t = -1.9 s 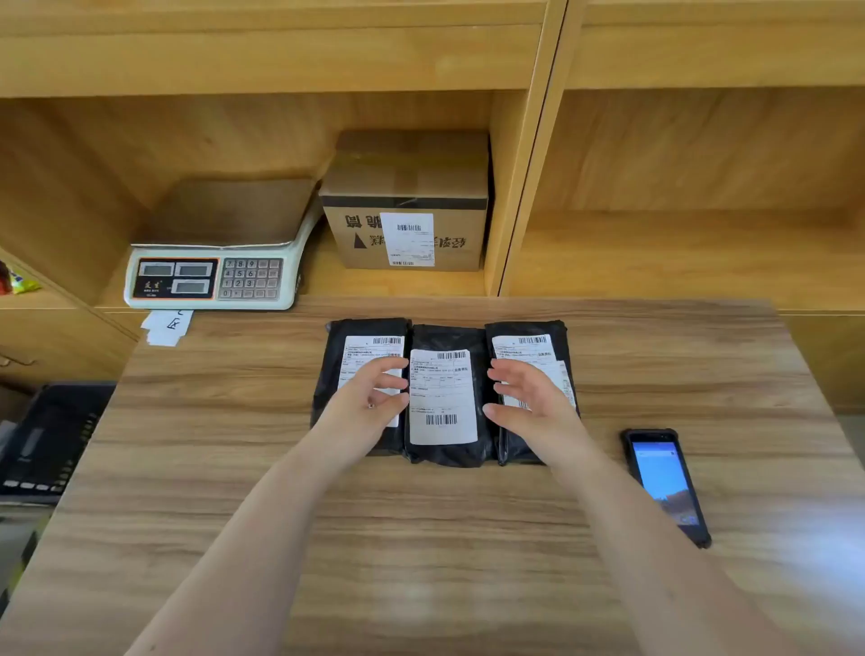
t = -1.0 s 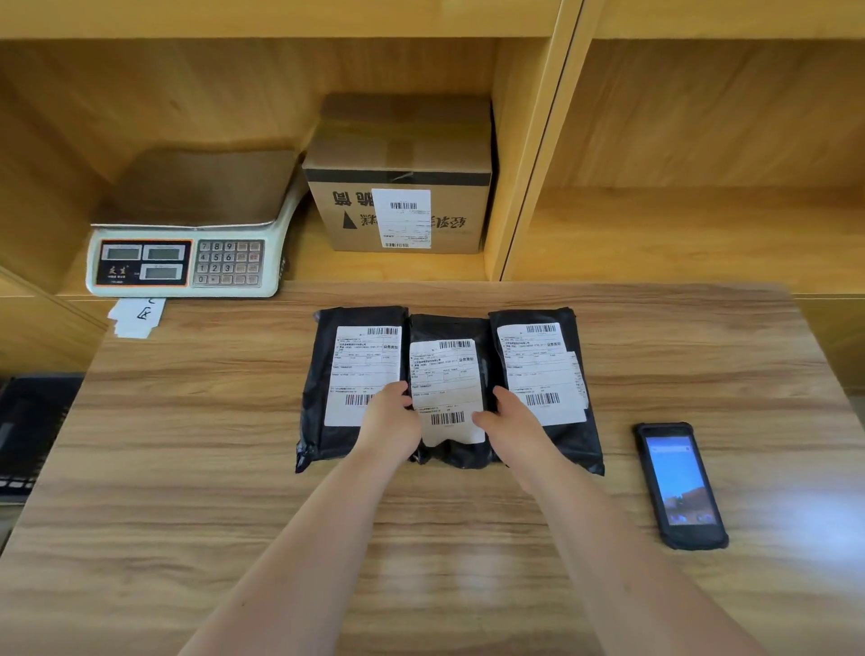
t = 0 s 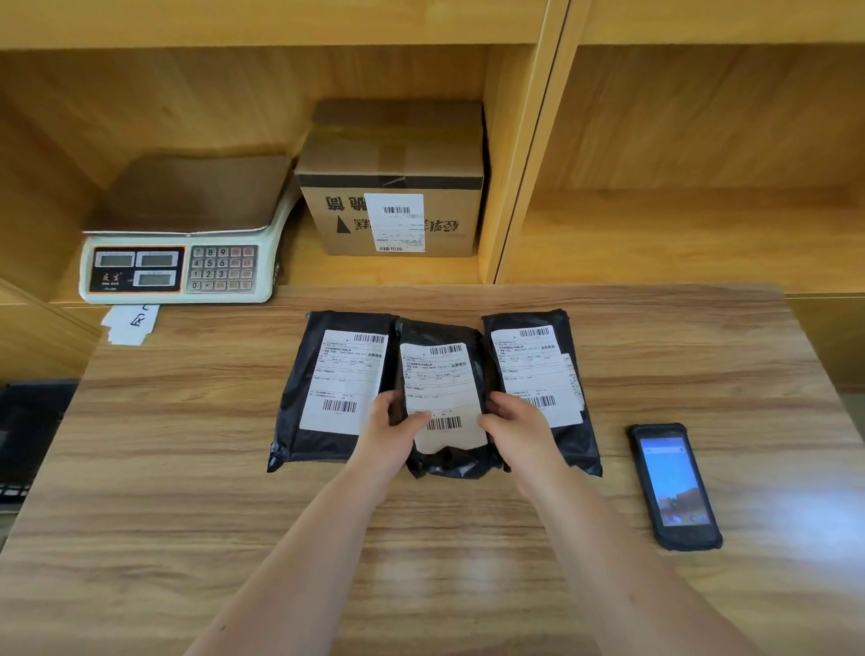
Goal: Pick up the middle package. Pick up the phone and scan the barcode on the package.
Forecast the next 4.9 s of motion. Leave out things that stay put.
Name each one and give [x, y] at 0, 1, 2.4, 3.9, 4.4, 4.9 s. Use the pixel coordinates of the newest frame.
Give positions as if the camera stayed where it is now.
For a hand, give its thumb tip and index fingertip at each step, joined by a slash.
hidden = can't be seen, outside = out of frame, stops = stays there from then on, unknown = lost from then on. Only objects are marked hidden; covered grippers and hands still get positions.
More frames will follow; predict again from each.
black package with white label: [443, 398] [480, 381] [546, 392] [427, 324] [405, 319] [400, 324]
black rugged phone: [674, 484] [674, 484] [678, 475] outside outside outside
left hand: [427, 414]/[408, 395] [450, 405]/[432, 354] [519, 415]/[498, 367] [394, 384]/[384, 318] [380, 380]/[366, 318] [377, 384]/[361, 323]
right hand: [490, 432]/[484, 422] [569, 427]/[572, 391] [657, 511]/[703, 484] outside/[737, 639] outside/[701, 591] outside/[698, 541]

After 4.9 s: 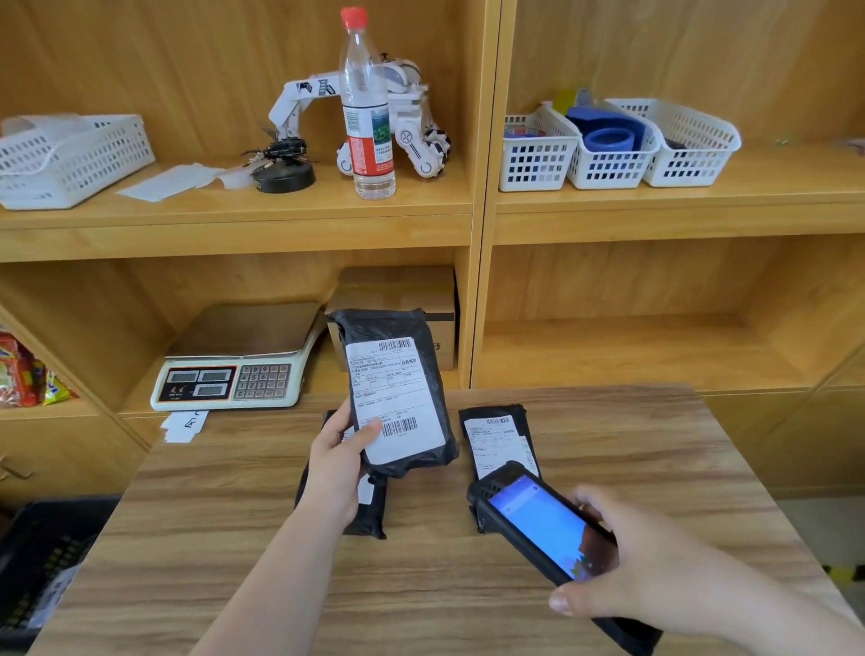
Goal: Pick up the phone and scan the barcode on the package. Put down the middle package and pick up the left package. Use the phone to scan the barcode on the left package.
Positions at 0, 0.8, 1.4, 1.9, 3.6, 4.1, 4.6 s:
black package with white label: [393, 392] [428, 450] [435, 458] [429, 463] stops
black package with white label: [365, 487] [365, 487] [365, 487] [365, 487] [348, 470] stops
black rugged phone: [561, 551] [557, 542] [557, 545] [554, 546] hidden hidden [470, 543]
left hand: [379, 428]/[371, 391] [410, 464]/[405, 447] [419, 473]/[410, 457] [419, 482]/[406, 455] [342, 469]/[331, 477] [342, 474]/[323, 441] [335, 477]/[325, 437]
right hand: [539, 593]/[550, 490] [529, 597]/[562, 523] [515, 600]/[561, 535] [530, 586]/[564, 526] unknown

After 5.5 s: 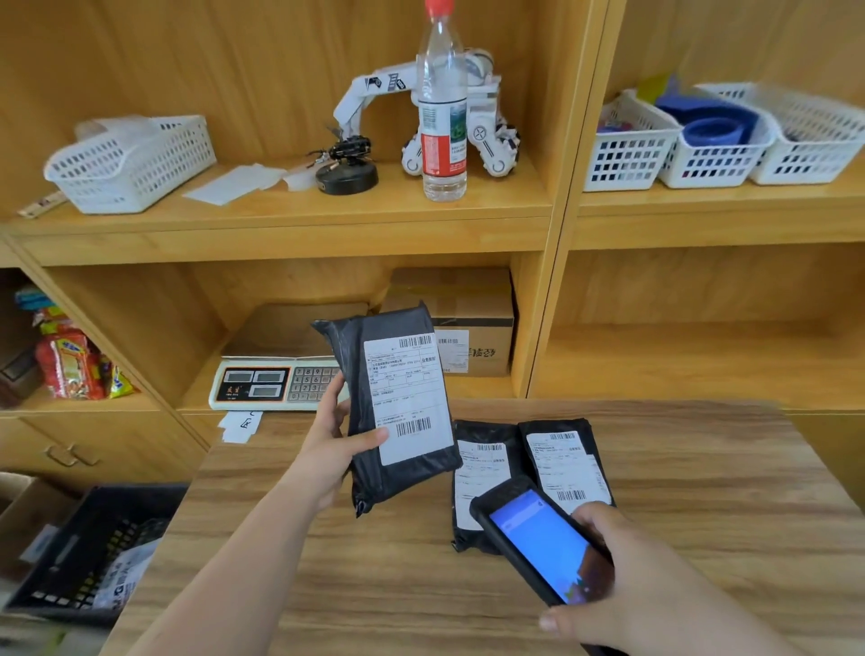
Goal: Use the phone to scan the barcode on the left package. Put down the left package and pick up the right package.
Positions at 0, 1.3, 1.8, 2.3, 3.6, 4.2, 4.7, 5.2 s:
black package with white label: [397, 403] [404, 415] [404, 459] [408, 472] [415, 464] [438, 454] stops
black package with white label: [568, 473] [568, 473] [568, 473] [568, 473] [568, 473] [568, 473] [582, 479] [591, 483]
black rugged phone: [551, 559] [575, 557] [589, 561] [579, 575] [600, 584] [674, 598] [723, 618] [723, 621]
left hand: [387, 440]/[353, 374] [394, 439]/[362, 390] [392, 467]/[373, 444] [396, 480]/[381, 460] [412, 465]/[392, 435] [543, 474]/[531, 470] [556, 469]/[541, 475] [579, 465]/[550, 453]
right hand: [528, 618]/[554, 528] [557, 612]/[575, 507] outside/[580, 528] [567, 627]/[583, 532] [575, 629]/[613, 542] [655, 635]/[693, 557] [695, 651]/[743, 574] [703, 653]/[744, 575]

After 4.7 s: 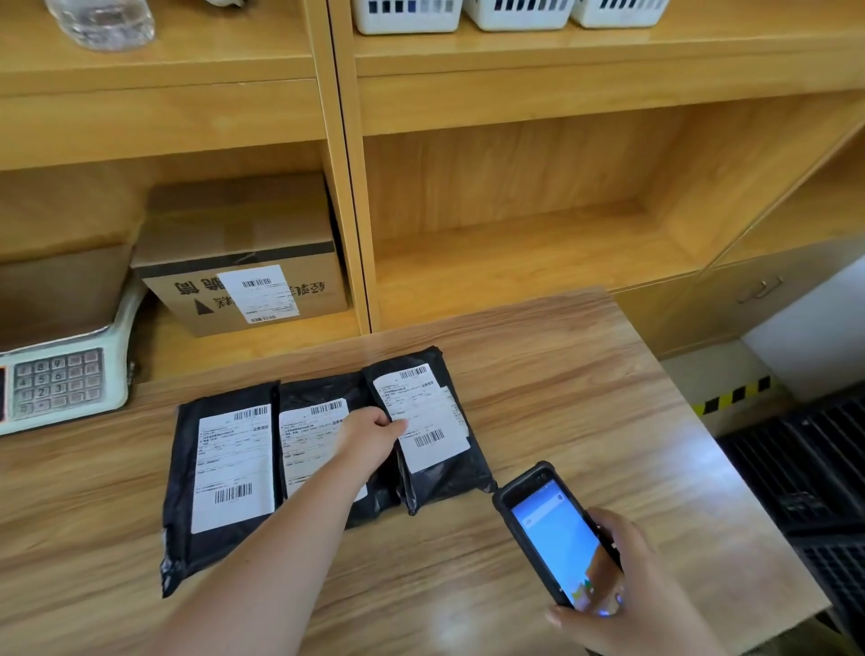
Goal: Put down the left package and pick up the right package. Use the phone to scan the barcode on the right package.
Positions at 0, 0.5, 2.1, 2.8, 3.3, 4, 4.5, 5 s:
black package with white label: [428, 425] [439, 425] [373, 356] hidden hidden [428, 405] [448, 417] [439, 421]
black rugged phone: [565, 548] [565, 548] [596, 546] hidden hidden hidden [630, 572] [606, 561]
left hand: [402, 417]/[384, 431] [426, 408]/[396, 398] [354, 361]/[318, 313] unknown
right hand: [541, 598]/[581, 490] [548, 594]/[582, 490] [592, 619]/[597, 496] unknown

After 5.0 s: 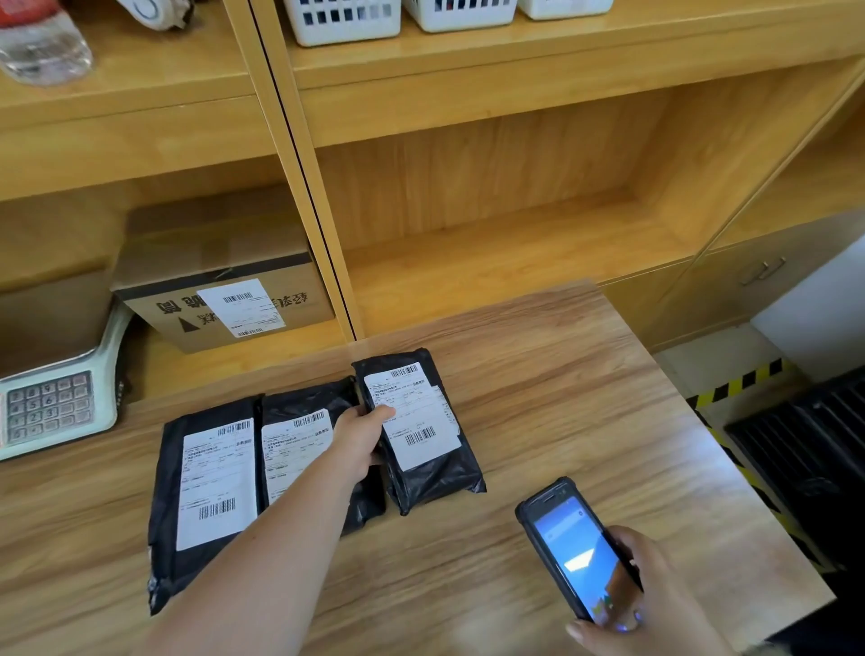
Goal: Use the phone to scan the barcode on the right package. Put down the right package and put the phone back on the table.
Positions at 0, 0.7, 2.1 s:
black rugged phone: [585, 563] [569, 555] [537, 480]
left hand: [392, 412]/[388, 412] [391, 420]/[385, 415] [327, 562]/[322, 530]
right hand: [561, 623]/[594, 522] [549, 595]/[593, 502] [519, 510]/[563, 469]

